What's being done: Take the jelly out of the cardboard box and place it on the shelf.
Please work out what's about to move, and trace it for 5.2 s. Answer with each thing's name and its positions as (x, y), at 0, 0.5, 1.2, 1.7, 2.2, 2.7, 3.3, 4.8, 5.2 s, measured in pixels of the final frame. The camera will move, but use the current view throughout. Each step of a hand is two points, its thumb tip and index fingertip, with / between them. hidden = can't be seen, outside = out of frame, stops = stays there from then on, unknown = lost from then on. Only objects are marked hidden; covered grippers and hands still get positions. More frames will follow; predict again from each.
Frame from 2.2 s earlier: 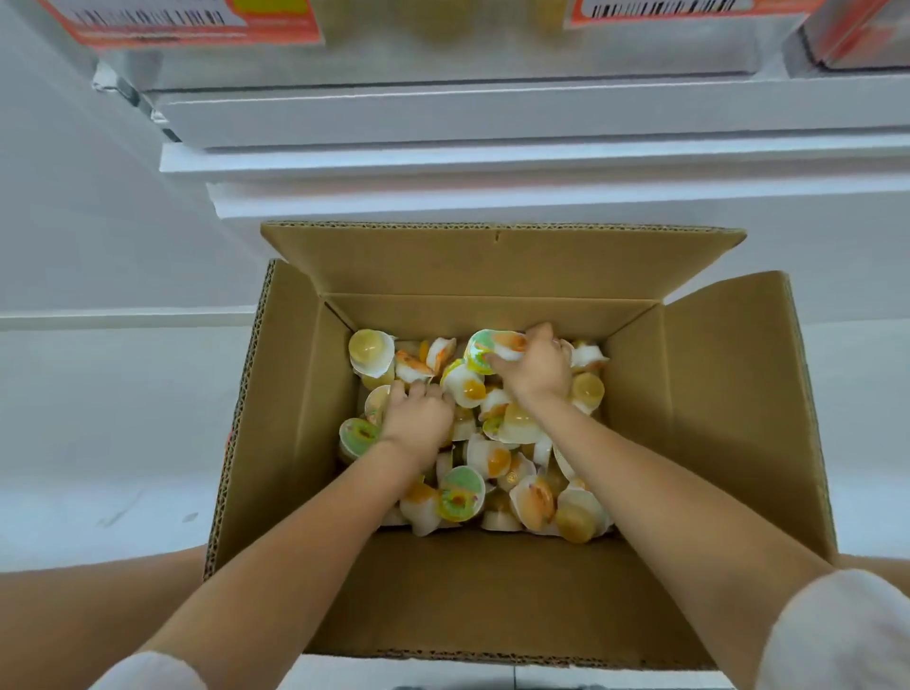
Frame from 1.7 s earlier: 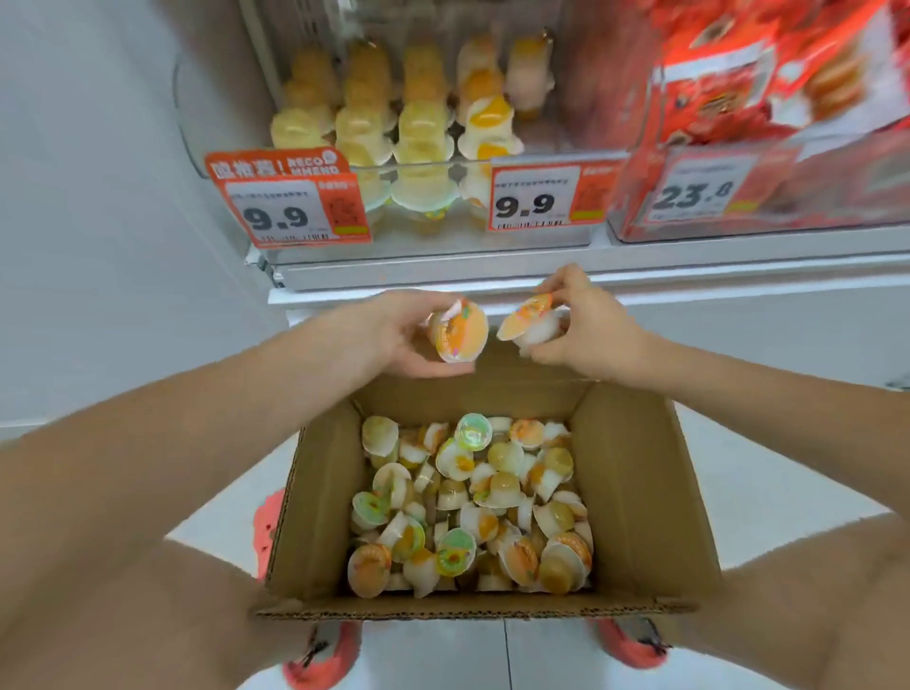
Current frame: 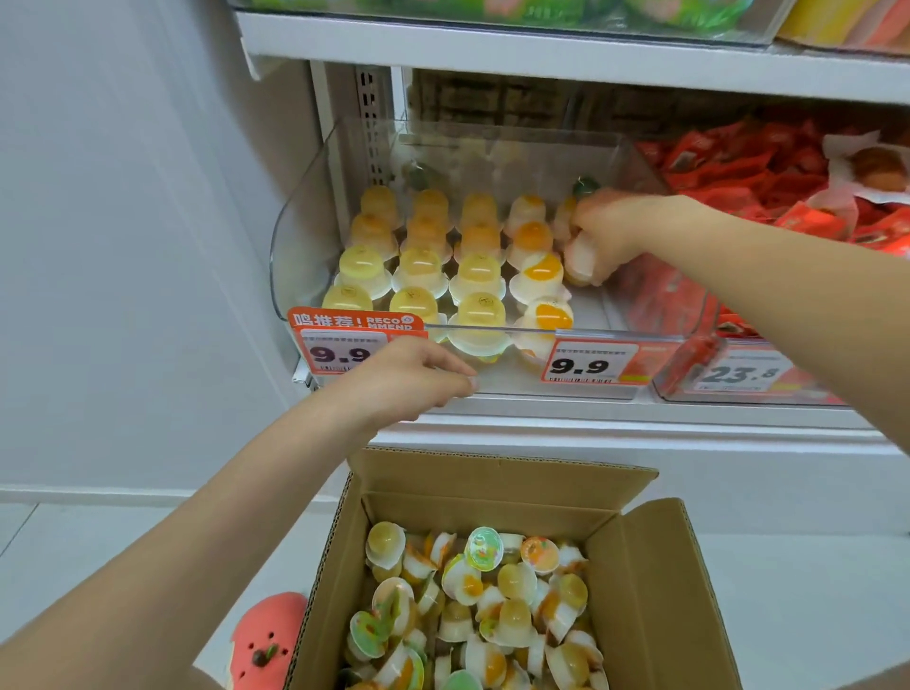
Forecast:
orange and white jelly cup: (539, 553) (539, 553) (539, 553) (539, 553) (532, 551) (533, 556) (539, 533) (604, 364) (605, 263)
orange and white jelly cup: (462, 579) (462, 579) (462, 579) (462, 579) (465, 577) (467, 574) (482, 520) (540, 377) hidden
left hand: (479, 377)/(483, 377) (485, 374)/(488, 384) (502, 454)/(497, 455) (436, 640)/(458, 613) (492, 598)/(460, 545) (481, 592)/(458, 549) (476, 479)/(495, 515) (559, 356)/(562, 387) (498, 342)/(488, 367)
right hand: (575, 274)/(571, 251) (589, 287)/(572, 246) (636, 408)/(602, 417) (549, 622)/(523, 587) (543, 567)/(541, 533) (530, 572)/(532, 541) (529, 568)/(536, 506) (550, 405)/(556, 324) (605, 308)/(597, 251)

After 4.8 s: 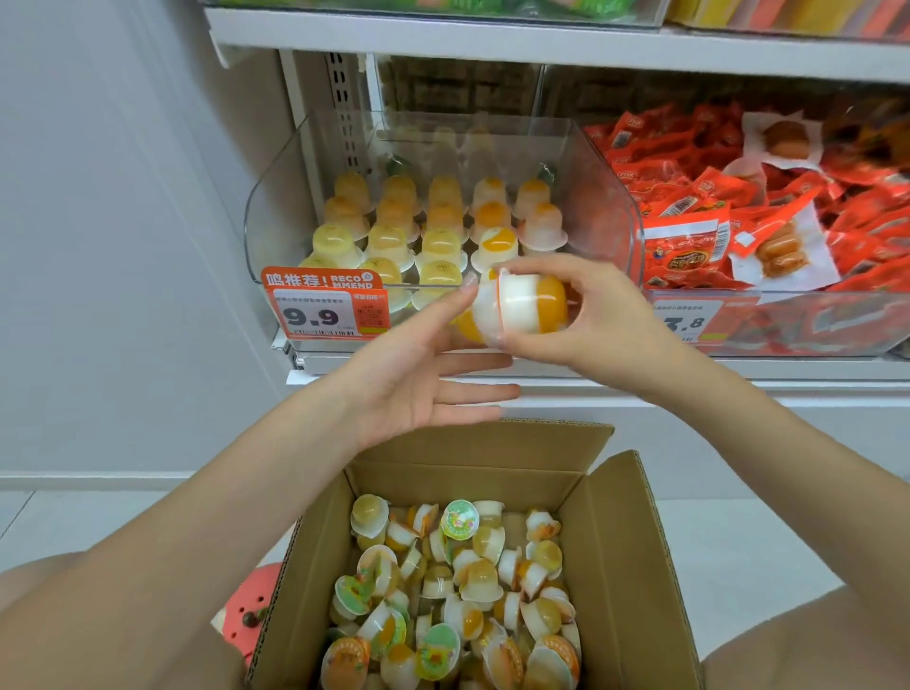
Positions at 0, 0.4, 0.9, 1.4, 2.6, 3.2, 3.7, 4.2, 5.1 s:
orange and white jelly cup: (533, 303) (552, 232) (541, 257) (548, 254) stops
orange and white jelly cup: hidden hidden hidden hidden (458, 609) (475, 574) (498, 382) (515, 343) (576, 196)
orange and white jelly cup: hidden hidden hidden hidden hidden (404, 626) (436, 398) (470, 370) (550, 227)
left hand: (488, 292)/(504, 331) (448, 294)/(444, 321) (447, 291)/(444, 321) (451, 305)/(445, 330) (408, 600)/(414, 576) (397, 638)/(419, 609) (443, 372)/(477, 392) (488, 338)/(512, 346) (427, 324)/(405, 323)
right hand: (487, 339)/(495, 274) (553, 272)/(547, 223) (553, 289)/(535, 252) (563, 236)/(539, 208) (466, 634)/(445, 585) (477, 578)/(472, 543) (490, 390)/(470, 359) (491, 398)/(473, 313) (565, 244)/(556, 189)

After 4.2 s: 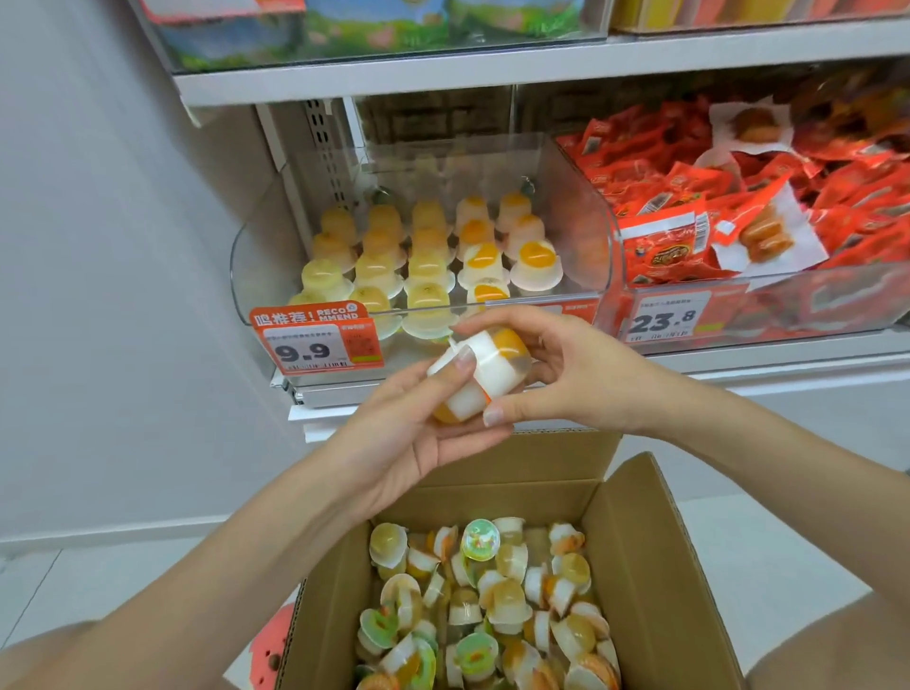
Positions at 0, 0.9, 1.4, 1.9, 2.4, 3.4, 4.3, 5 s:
orange and white jelly cup: (499, 359) (547, 207) (544, 252) (542, 288) stops
orange and white jelly cup: (458, 390) (526, 240) hidden hidden hidden hidden hidden hidden
yellow jelly cup with green lid: (512, 559) (512, 559) (512, 559) (512, 559) (512, 559) (512, 553) (447, 354) (442, 294)
yellow jelly cup with green lid: (476, 654) (476, 654) (476, 654) (476, 654) (476, 654) (480, 635) (423, 397) (399, 328)
left hand: (470, 357)/(500, 361) (415, 348)/(393, 350) (409, 347)/(391, 347) (413, 357)/(394, 350) (467, 488)/(463, 473) (488, 673)/(473, 615) (510, 403)/(428, 330) (467, 368)/(408, 304)
right hand: (481, 416)/(456, 333) (542, 255)/(528, 203) unknown

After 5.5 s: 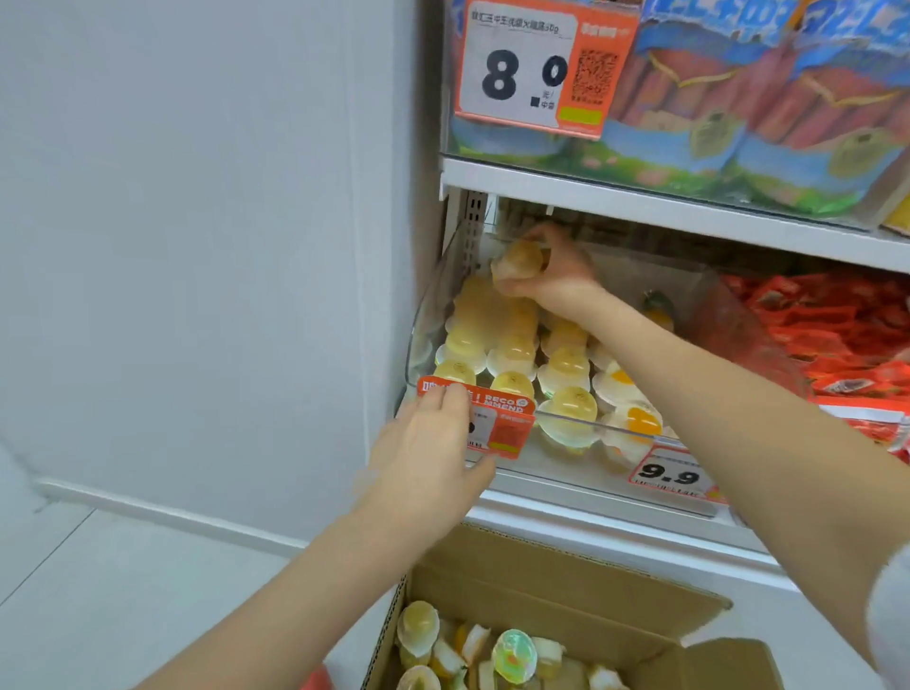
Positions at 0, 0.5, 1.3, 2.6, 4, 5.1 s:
yellow jelly cup with green lid: (519, 262) (501, 288) hidden (506, 287) stops
yellow jelly cup with green lid: hidden hidden outside (650, 603) (524, 282) (498, 313)
yellow jelly cup with green lid: hidden hidden hidden (569, 599) (498, 299) hidden
left hand: (502, 437)/(473, 401) (504, 437)/(469, 386) outside (568, 536)/(584, 563) (464, 433)/(448, 443) (484, 494)/(491, 485)
right hand: (493, 283)/(519, 238) (489, 315)/(498, 263) outside (630, 599)/(625, 555) (499, 308)/(545, 255) (614, 473)/(624, 456)

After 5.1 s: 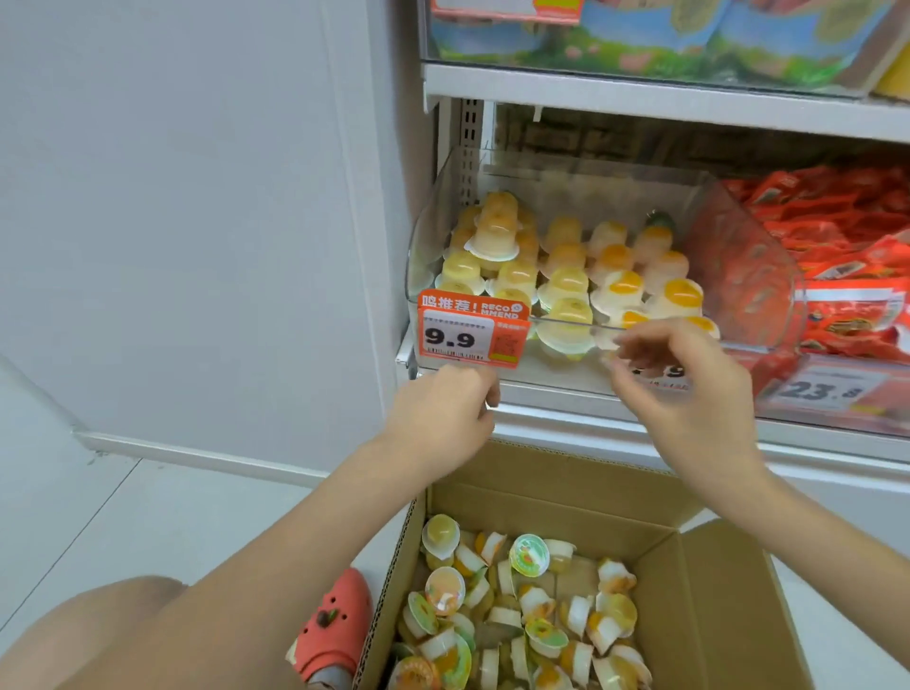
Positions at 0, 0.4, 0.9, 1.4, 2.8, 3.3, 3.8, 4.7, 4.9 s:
orange and white jelly cup: (445, 589) (445, 587) (446, 584) (467, 566) (471, 596) (462, 592) (447, 591) stops
yellow jelly cup with green lid: (546, 637) (546, 637) (546, 637) (546, 637) (547, 630) (544, 637) (541, 640) (549, 601) (566, 538)
yellow jelly cup with green lid: hidden hidden hidden hidden hidden hidden hidden (474, 590) (521, 536)
left hand: (487, 398)/(494, 391) (456, 589)/(469, 581) (435, 625)/(458, 624) (491, 553)/(486, 567) (483, 571)/(482, 595) (478, 572)/(484, 600) (456, 616)/(458, 617) (477, 617)/(474, 576) (527, 573)/(528, 504)
right hand: (604, 362)/(613, 344) (602, 630)/(598, 596) outside/(542, 683) (568, 653)/(565, 613) (551, 675)/(565, 649) (549, 653)/(556, 604) (531, 640)/(546, 587) (537, 627)/(550, 585) (553, 574)/(565, 525)

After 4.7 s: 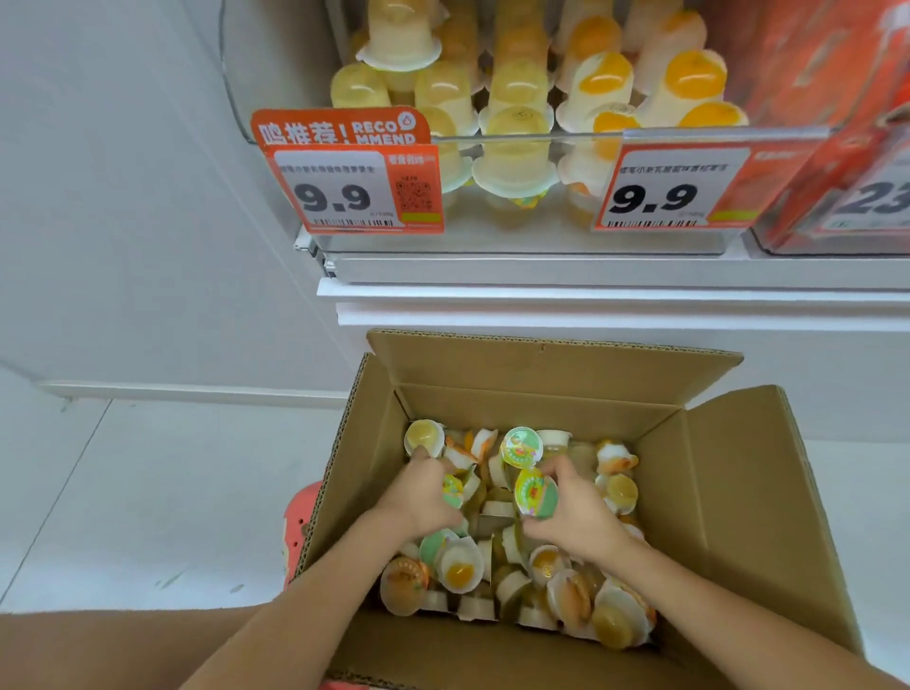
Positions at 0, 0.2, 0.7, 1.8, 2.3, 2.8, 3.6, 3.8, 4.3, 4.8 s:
yellow jelly cup with green lid: (536, 494) (540, 437) (764, 298) outside (345, 56) (336, 56) hidden hidden hidden hidden
yellow jelly cup with green lid: (455, 491) (487, 439) (550, 309) (337, 64) hidden hidden hidden hidden hidden hidden
yellow jelly cup with green lid: (522, 447) (522, 447) (522, 447) (522, 447) (522, 447) (522, 447) (522, 447) (522, 447) (518, 448) (545, 451)
left hand: (458, 518)/(456, 477) (495, 479)/(496, 402) (667, 421)/(629, 242) (315, 206)/(291, 163) (327, 220)/(298, 156) (382, 354)/(385, 338) (427, 491)/(448, 453) (431, 493)/(447, 456) (460, 484)/(477, 457) (476, 468)/(478, 427)
right hand: (524, 520)/(537, 478) (526, 477)/(540, 421) (660, 361)/(608, 222) (334, 68)/outside (357, 119)/(353, 22) (585, 168)/(590, 148) (559, 477)/(566, 453) (536, 468)/(537, 437) (514, 471)/(532, 433) (535, 482)/(544, 427)

